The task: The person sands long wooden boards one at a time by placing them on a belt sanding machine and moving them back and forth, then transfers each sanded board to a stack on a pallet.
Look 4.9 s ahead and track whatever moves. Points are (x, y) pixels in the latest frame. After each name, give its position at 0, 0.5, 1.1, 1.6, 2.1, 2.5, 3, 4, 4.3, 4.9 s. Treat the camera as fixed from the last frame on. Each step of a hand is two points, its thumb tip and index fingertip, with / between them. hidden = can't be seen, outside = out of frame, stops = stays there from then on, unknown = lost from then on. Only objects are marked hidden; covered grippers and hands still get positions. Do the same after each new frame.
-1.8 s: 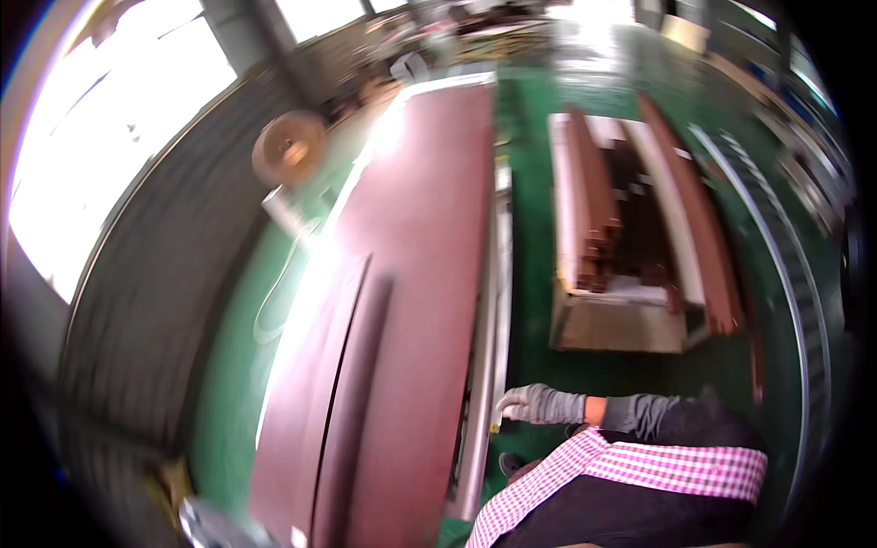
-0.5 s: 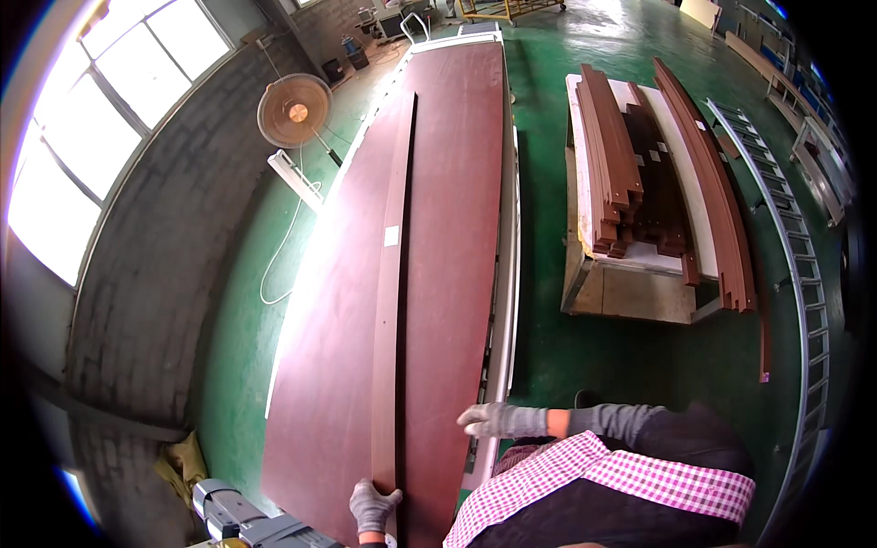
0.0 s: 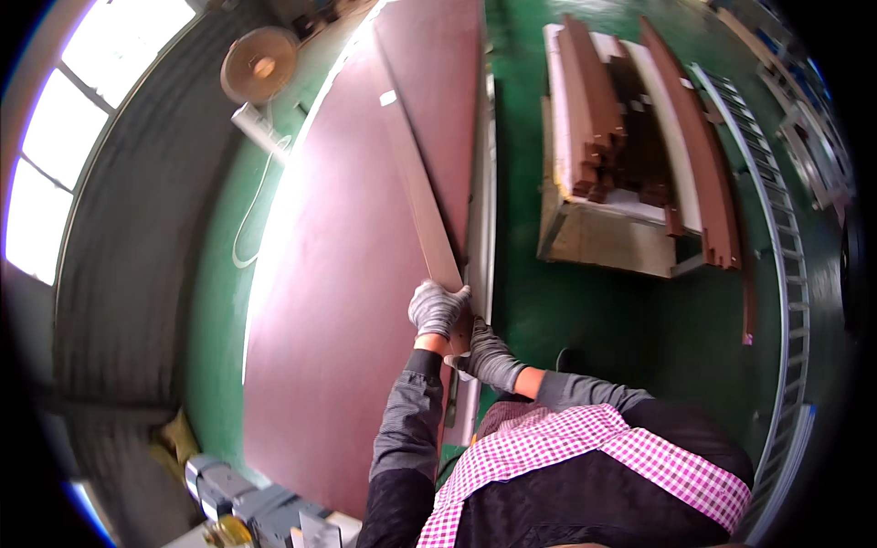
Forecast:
long brown wooden board with round sticker: (417, 185) (504, 178) (674, 121) (709, 143) (702, 128) (707, 136) (702, 129) stops
long brown wooden board: hidden hidden hidden hidden hidden hidden hidden (312, 531) (305, 514) (310, 443)
left hand: (467, 290)/(438, 297) (541, 225)/(548, 215) (708, 209)/(706, 199) (718, 205)/(716, 203) (711, 183)/(704, 177) (706, 231)/(701, 215) (608, 297)/(597, 286) (327, 480)/(298, 480) (326, 444)/(299, 449) (325, 501)/(292, 499)
right hand: (452, 354)/(476, 314) (616, 386)/(639, 338) (687, 366)/(709, 338) (706, 327)/(722, 314) (719, 274)/(733, 262) (712, 258)/(727, 246) (710, 256)/(725, 241) (535, 283)/(521, 266) (470, 335)/(458, 325) (477, 350)/(466, 341)

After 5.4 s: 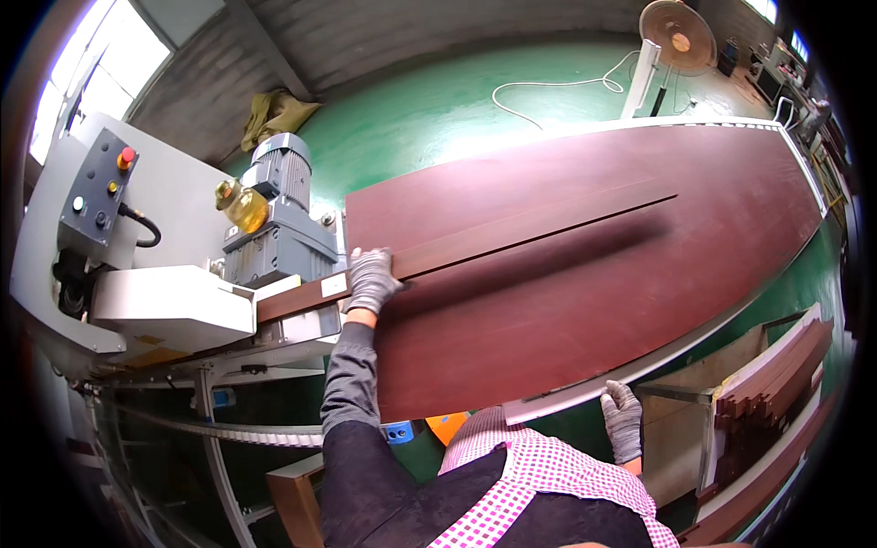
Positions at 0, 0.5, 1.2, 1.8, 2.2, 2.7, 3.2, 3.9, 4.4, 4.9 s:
long brown wooden board: (425, 258) (471, 245) (625, 212) (742, 268) (764, 352) (777, 453) hidden (757, 515) (765, 504) (765, 490)
left hand: (410, 286)/(387, 260) (415, 286)/(400, 237) (514, 244)/(497, 231) (531, 332)/(517, 308) (629, 429)/(624, 428) (699, 473)/(715, 455) (697, 520)/(706, 514) (662, 521)/(665, 515) (618, 444)/(612, 441) (585, 418)/(584, 413)
right hand: (604, 396)/(606, 384) (588, 387)/(589, 375) (584, 405)/(586, 392) (561, 395)/(570, 380) (633, 454)/(668, 456) (539, 547)/outside outside (619, 534)/(623, 545) (632, 523)/(624, 531) (647, 519)/(640, 528)

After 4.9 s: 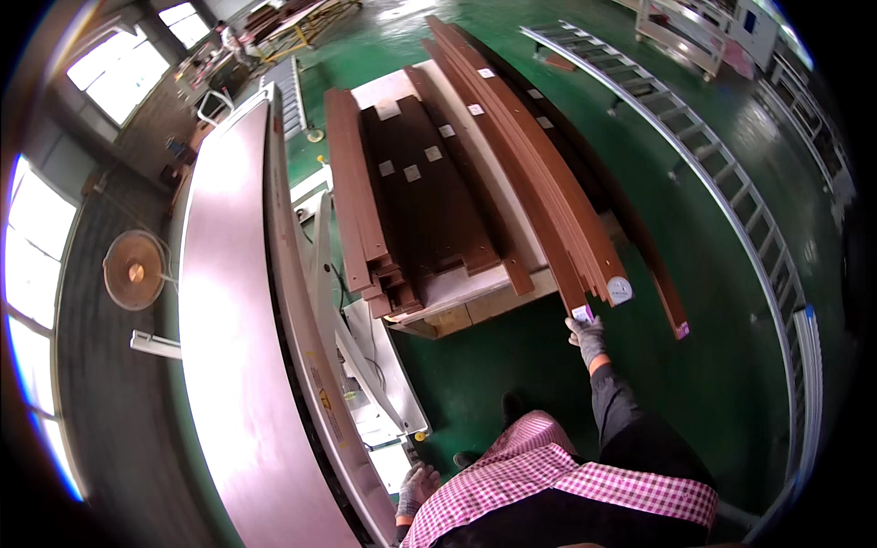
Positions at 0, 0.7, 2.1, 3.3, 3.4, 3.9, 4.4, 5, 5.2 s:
long brown wooden board: hidden hidden outside (297, 541) (299, 522) (280, 465) (165, 325) (470, 212) (512, 227)
left hand: (421, 468)/(421, 461) (428, 467)/(428, 460) outside (290, 533)/(287, 530) (287, 505)/(273, 501) outside (299, 468)/(300, 459) (525, 304)/(528, 288) (549, 309)/(552, 296)
right hand: (567, 320)/(584, 313) (572, 318)/(590, 312) (331, 524)/(327, 521) (296, 508)/(307, 509) (278, 490)/(285, 504) (280, 470)/(279, 479) (255, 472)/(254, 406) (558, 461)/(588, 426) (571, 462)/(591, 429)

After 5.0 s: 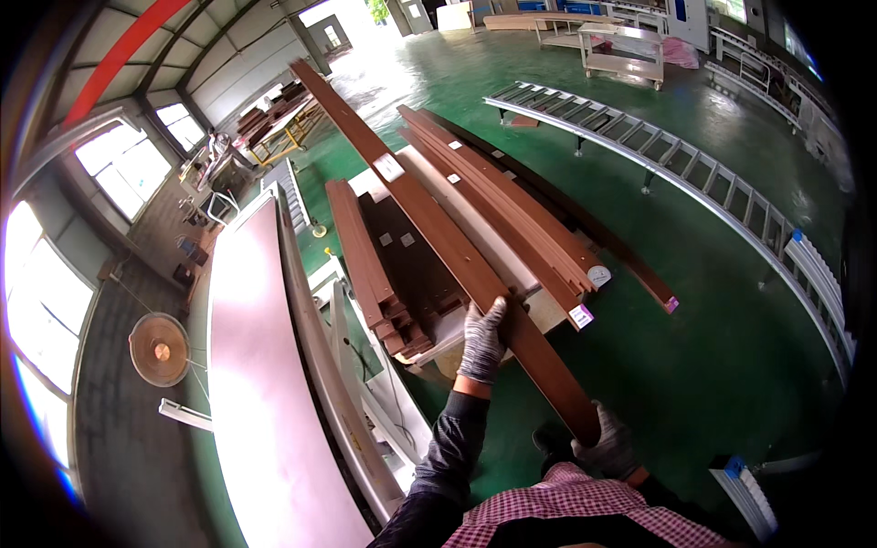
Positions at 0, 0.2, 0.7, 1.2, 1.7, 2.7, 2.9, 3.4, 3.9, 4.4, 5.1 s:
long brown wooden board: (445, 240) (491, 245) (516, 231) (501, 207) (497, 204) hidden hidden hidden hidden hidden hidden
left hand: (502, 297)/(503, 288) (534, 311)/(535, 303) (545, 296)/(547, 294) (546, 306)/(537, 299) (555, 324)/(550, 316) outside outside outside unknown
right hand: (577, 440)/(596, 400) (593, 442)/(604, 407) (596, 417)/(619, 384) (568, 340)/(590, 317) (573, 341)/(597, 335) (515, 450)/(518, 443) (478, 480)/(482, 473) (409, 538)/(418, 531) outside outside outside

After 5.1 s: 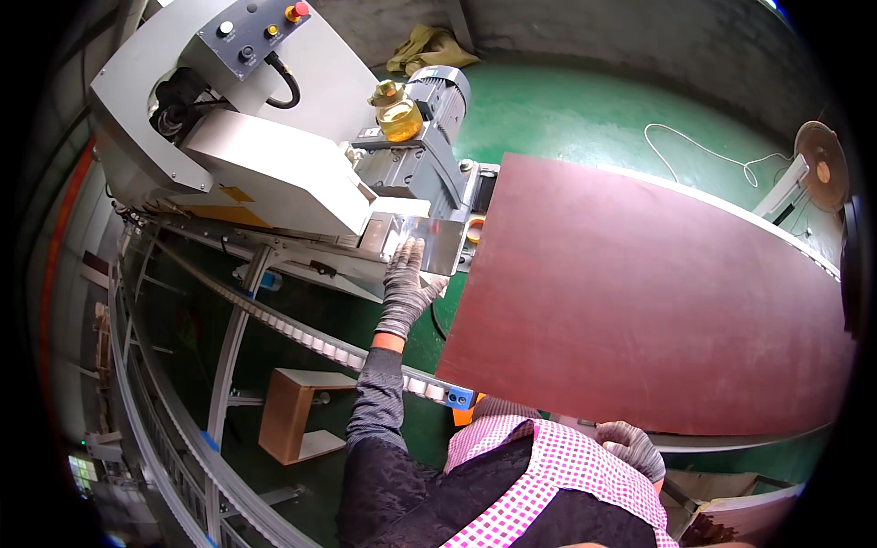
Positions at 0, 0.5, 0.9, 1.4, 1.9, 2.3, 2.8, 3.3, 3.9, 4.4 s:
long brown wooden board: hidden hidden hidden hidden hidden (375, 222) (404, 220) (474, 227) (508, 231) (523, 241)
left hand: (442, 282)/(418, 240) (443, 280)/(421, 243) (447, 281)/(426, 247) (452, 288)/(433, 254) (454, 290)/(443, 257) (459, 298)/(453, 268) (444, 257)/(429, 214) (455, 241)/(453, 214) (592, 265)/(589, 235) (488, 258)/(485, 215)
right hand: (606, 446)/(601, 433) (604, 443)/(601, 431) (598, 439)/(596, 429) (601, 442)/(598, 431) (618, 416)/(617, 409) (630, 404)/(625, 401) (627, 401)/(620, 401) (606, 393)/(598, 391) (607, 283)/(615, 238) (647, 291)/(653, 251)

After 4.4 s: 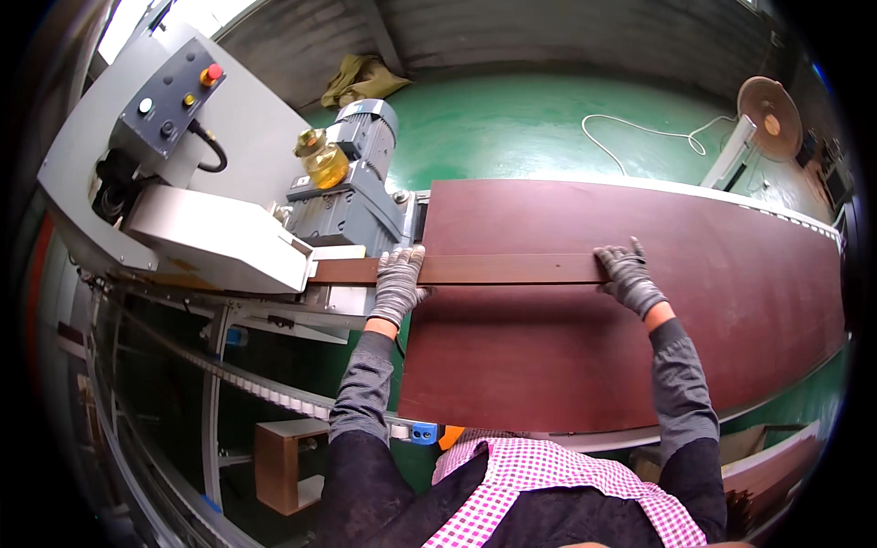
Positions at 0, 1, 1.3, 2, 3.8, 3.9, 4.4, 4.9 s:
long brown wooden board: (459, 270) (565, 269) (611, 266) (759, 404) hidden hidden hidden hidden
left hand: (431, 290)/(421, 248) (485, 287)/(490, 244) (401, 285)/(390, 246) (606, 416)/(627, 368) outside outside outside outside
right hand: (599, 291)/(598, 250) (576, 286)/(579, 259) (626, 278)/(627, 259) (652, 367)/(649, 352) outside outside outside outside

